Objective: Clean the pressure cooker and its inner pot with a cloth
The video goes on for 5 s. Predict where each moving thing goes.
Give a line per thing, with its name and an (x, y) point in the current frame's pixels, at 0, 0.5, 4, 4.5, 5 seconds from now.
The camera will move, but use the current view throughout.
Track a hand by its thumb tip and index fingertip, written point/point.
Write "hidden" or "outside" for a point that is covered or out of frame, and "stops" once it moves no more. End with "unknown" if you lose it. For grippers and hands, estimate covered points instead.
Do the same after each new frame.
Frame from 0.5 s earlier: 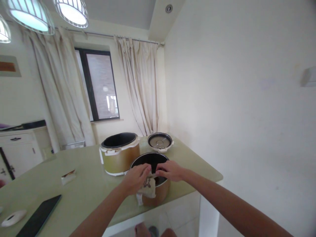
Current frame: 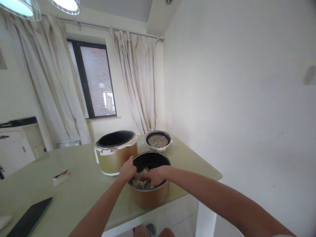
copper-colored inner pot: (150, 180) (150, 180) (153, 176) (155, 177) (161, 182)
beige cleaning cloth: hidden hidden (159, 177) (155, 177) (159, 185)
left hand: (133, 163)/(135, 157) (132, 166)/(137, 156) (133, 155)/(138, 160) (133, 157)/(136, 158) (141, 161)/(145, 158)

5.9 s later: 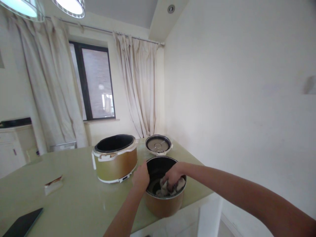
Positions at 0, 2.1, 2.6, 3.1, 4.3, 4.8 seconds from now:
copper-colored inner pot: (164, 187) (152, 182) (146, 183) (140, 184) (148, 181) (142, 183)
beige cleaning cloth: hidden hidden (129, 203) (120, 204) hidden (125, 207)

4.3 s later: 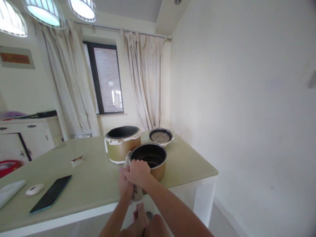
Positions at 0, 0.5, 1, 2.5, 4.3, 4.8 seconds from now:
right hand: (122, 169)/(134, 168) (137, 178)/(144, 171) (120, 172)/(132, 166) (122, 172)/(132, 166) (140, 168)/(148, 170) (144, 168)/(151, 171)

